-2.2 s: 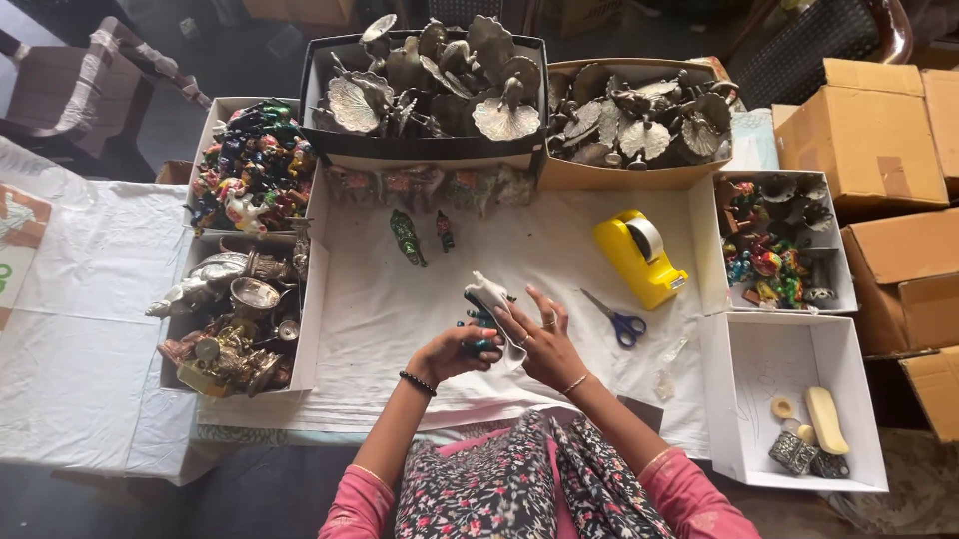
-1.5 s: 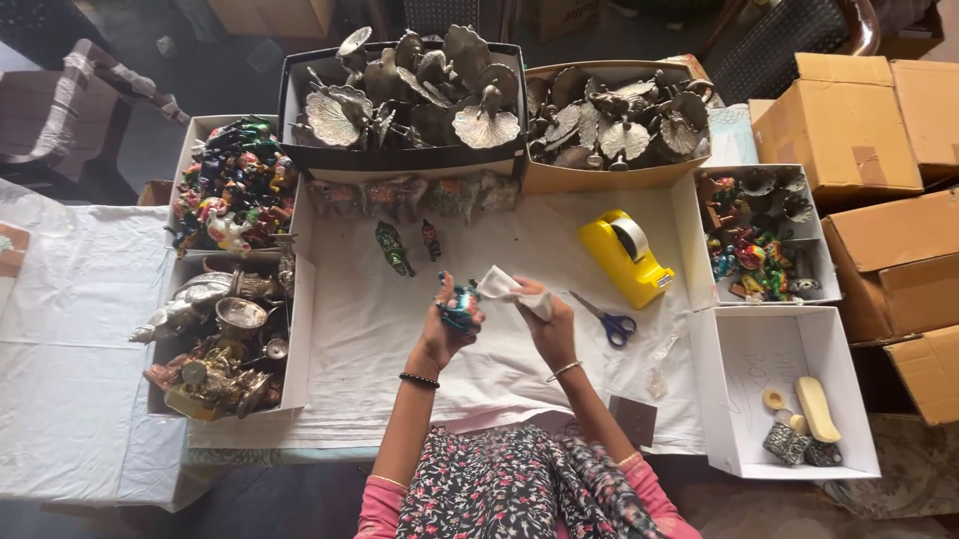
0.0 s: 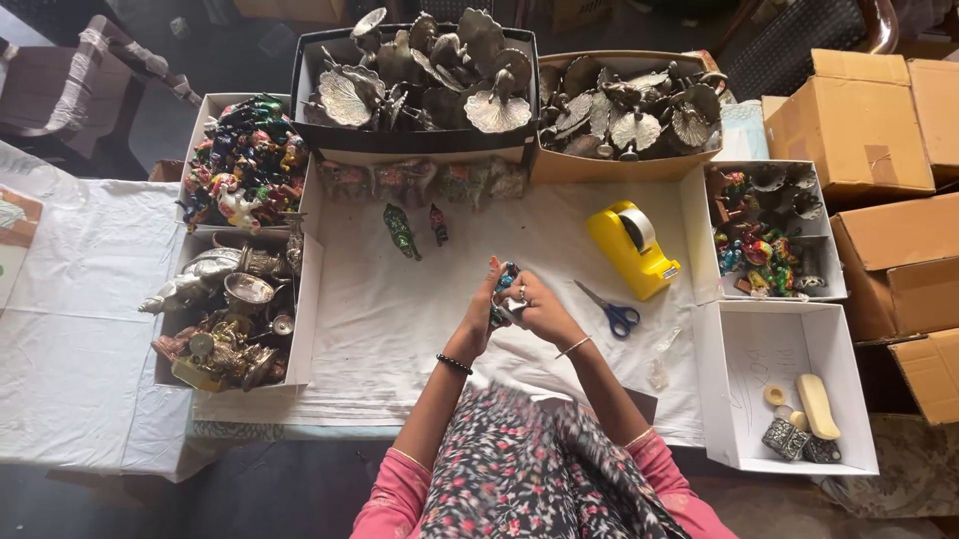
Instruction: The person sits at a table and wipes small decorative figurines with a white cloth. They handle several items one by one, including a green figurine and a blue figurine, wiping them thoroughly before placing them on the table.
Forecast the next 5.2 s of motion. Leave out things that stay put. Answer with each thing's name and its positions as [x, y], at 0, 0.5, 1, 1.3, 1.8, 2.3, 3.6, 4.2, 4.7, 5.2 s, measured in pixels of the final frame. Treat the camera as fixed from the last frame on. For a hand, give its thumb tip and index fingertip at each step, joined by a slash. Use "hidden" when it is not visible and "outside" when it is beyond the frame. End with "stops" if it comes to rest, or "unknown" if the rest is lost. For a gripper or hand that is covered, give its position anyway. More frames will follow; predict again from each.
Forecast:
blue painted animal figurine: [503, 290] [492, 295] [474, 282] [478, 273] [485, 292] [492, 309] [488, 306] hidden hidden hidden
white wiping cloth: [509, 307] [512, 313] [522, 276] [499, 300] [487, 257] [526, 248] [537, 266] [501, 297] [507, 313] [510, 310]
left hand: [489, 263]/[515, 269] [482, 268]/[487, 262] [476, 265]/[472, 269] [467, 269]/[472, 264] [463, 269]/[501, 256] [468, 286]/[487, 287] [509, 320]/[484, 281] [498, 308]/[502, 272] [499, 317]/[499, 311] [496, 304]/[498, 303]
right hand: [514, 311]/[497, 302] [515, 320]/[499, 308] [528, 290]/[528, 266] [507, 310]/[496, 292] [488, 283]/[485, 252] [509, 312]/[504, 287] [550, 272]/[541, 262] [508, 300]/[510, 287] [515, 339]/[526, 325] [517, 312]/[509, 295]

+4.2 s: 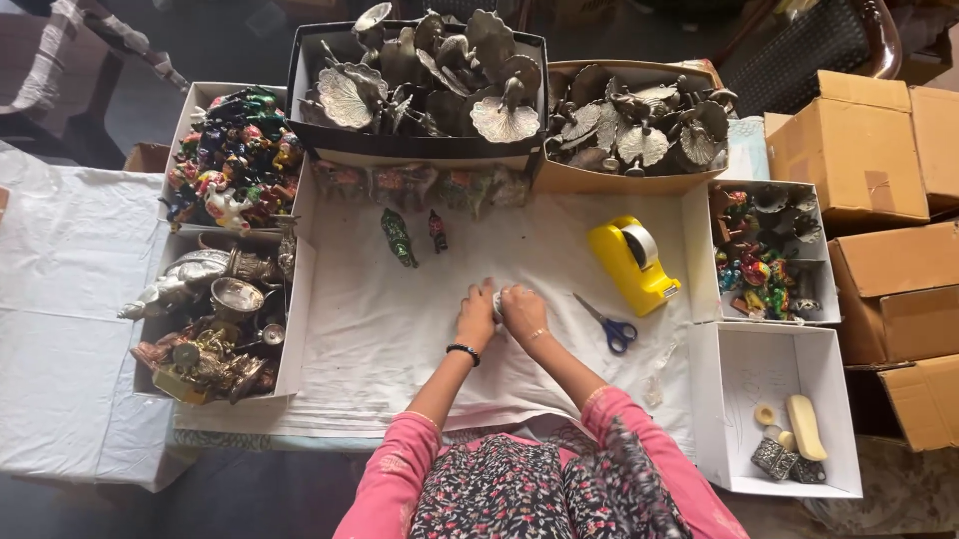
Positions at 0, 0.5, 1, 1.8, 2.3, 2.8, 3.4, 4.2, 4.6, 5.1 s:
white wiping cloth: [498, 304] [502, 319] [507, 318] [503, 310] [501, 305] [540, 264] [497, 314] [513, 302] [501, 306] [494, 316]
left hand: [494, 315]/[500, 279] [495, 324]/[495, 318] [491, 310]/[494, 308] [487, 309]/[491, 307] [486, 310]/[486, 305] [485, 313]/[487, 310] [486, 314]/[489, 311] [487, 320]/[491, 315] [491, 313]/[488, 308] [483, 323]/[487, 317]
right hand: [504, 306]/[507, 294] [510, 346]/[521, 333] [515, 321]/[506, 303] [503, 310]/[506, 305] [509, 322]/[511, 317] [533, 292]/[532, 279] [501, 337]/[509, 334] [519, 317]/[510, 306] [513, 343]/[505, 332] [503, 321]/[508, 315]

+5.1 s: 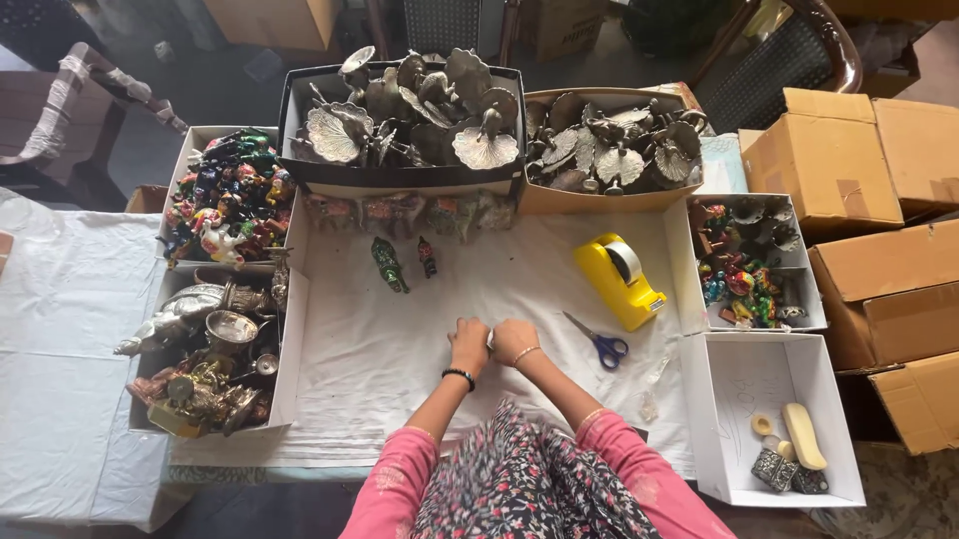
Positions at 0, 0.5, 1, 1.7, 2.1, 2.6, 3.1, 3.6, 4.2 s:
blue painted animal figurine: hidden hidden hidden [501, 352] [479, 314] [472, 324] [480, 317] [478, 330] [476, 345]
white wiping cloth: [490, 338] [491, 341] [492, 332] [498, 339] [491, 297] [491, 320] [501, 321] [474, 330] [461, 337]
left hand: [479, 345]/[483, 340] [479, 342]/[485, 342] [482, 338]/[482, 333] [501, 357]/[494, 352] [470, 301]/[508, 303] [483, 320]/[502, 318] [476, 317]/[498, 312] [472, 327]/[489, 330] [455, 330]/[481, 334]
right hand: [498, 342]/[503, 336] [503, 350]/[501, 343] [508, 357]/[496, 330] [504, 346]/[501, 333] [484, 340]/[492, 303] [491, 348]/[492, 315] [508, 332]/[508, 335] [495, 361]/[489, 347] [475, 372]/[476, 347]

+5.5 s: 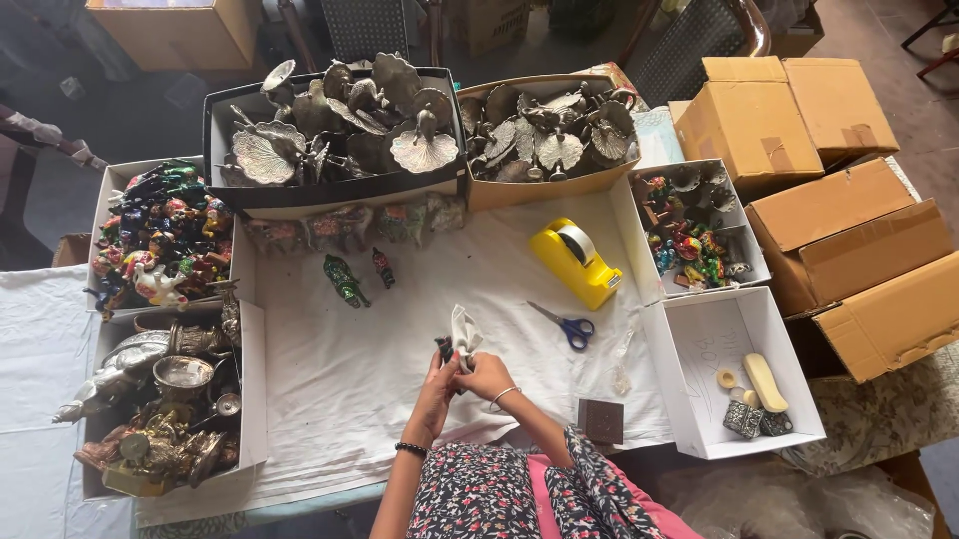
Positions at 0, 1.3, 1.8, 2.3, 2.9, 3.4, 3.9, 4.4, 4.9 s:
blue painted animal figurine: [447, 353] [457, 393] [462, 384] [458, 364] [455, 326] [460, 327] [446, 329] [441, 347] [465, 347]
white wiping cloth: [463, 334] [457, 366] [465, 352] [455, 333] [466, 301] [449, 331] [435, 346] [459, 325] [452, 315]
left hand: [448, 354]/[458, 346] [453, 369]/[458, 366] [455, 357]/[462, 357] [442, 338]/[459, 331] [434, 308]/[458, 297] [421, 324]/[452, 314] [404, 327]/[432, 310] [412, 339]/[428, 323] [431, 336]/[441, 323]
right hand: [450, 384]/[463, 380] [605, 481]/[584, 493] unknown

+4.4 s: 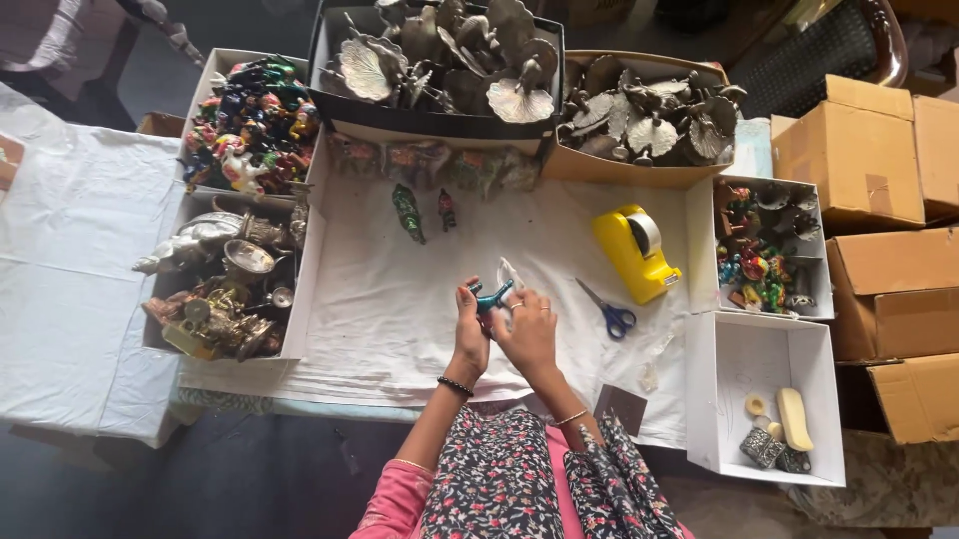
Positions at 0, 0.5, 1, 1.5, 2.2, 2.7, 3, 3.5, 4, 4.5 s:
blue painted animal figurine: [485, 304] [509, 309] [509, 325] [504, 320] [496, 316] [501, 314] [503, 313] [495, 284] [501, 296] [471, 298]
white wiping cloth: [508, 287] [503, 276] [516, 289] [531, 304] [492, 290] [487, 290] [502, 283] [502, 274] [515, 276] [569, 275]
left hand: [460, 290]/[477, 279] [481, 291]/[491, 281] [498, 294]/[511, 293] [484, 310]/[495, 308] [493, 307]/[497, 300] [487, 291]/[498, 285] [495, 294]/[502, 290] [493, 267]/[506, 272] [495, 270]/[510, 267] [456, 275]/[478, 283]
right hand: [498, 311]/[511, 298] [485, 328]/[505, 307] [532, 308]/[516, 333] [549, 275]/[559, 295] [511, 289]/[509, 294] [504, 304]/[498, 284] [520, 283]/[514, 297] [505, 288]/[510, 275] [521, 277]/[506, 273] [610, 289]/[598, 280]

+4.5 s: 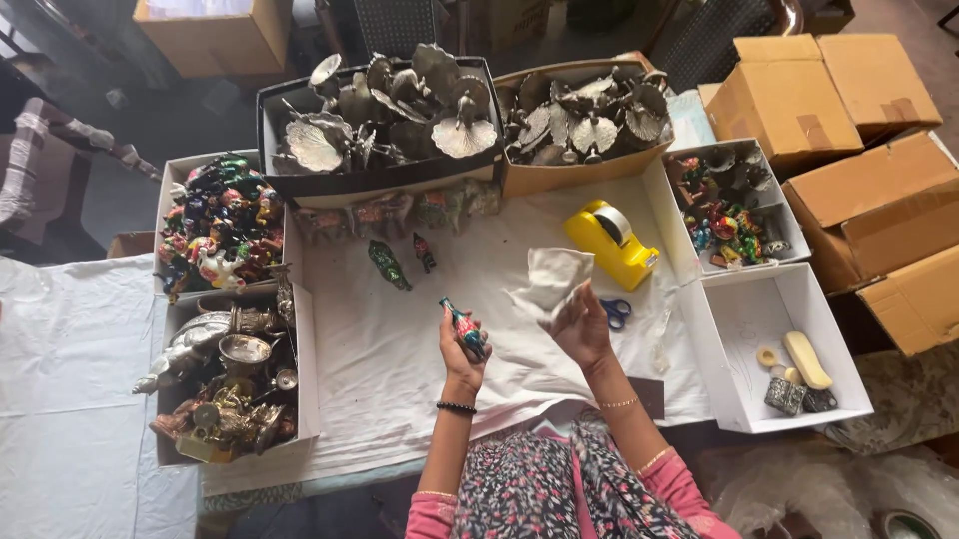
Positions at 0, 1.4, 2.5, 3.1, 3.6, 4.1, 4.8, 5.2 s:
blue painted animal figurine: [466, 331] [469, 332] [488, 322] [486, 331] [460, 324] [466, 314] [475, 300] [466, 298]
white wiping cloth: [551, 284] [486, 337] hidden [509, 345] [518, 275] [477, 364] [484, 335] [475, 334]
left hand: [446, 312]/[469, 314] [445, 308]/[470, 306] [474, 314]/[477, 306] [464, 317]/[474, 304] [424, 316]/[447, 297] [451, 323]/[472, 297] [457, 309]/[476, 284] [448, 311]/[469, 286]
right hand: [593, 288]/[579, 282] [494, 347]/[485, 346] [493, 330]/[487, 317] [503, 331]/[501, 324] [527, 290]/[519, 269] [458, 331]/[454, 295] [470, 303]/[483, 261] [458, 301]/[470, 258]

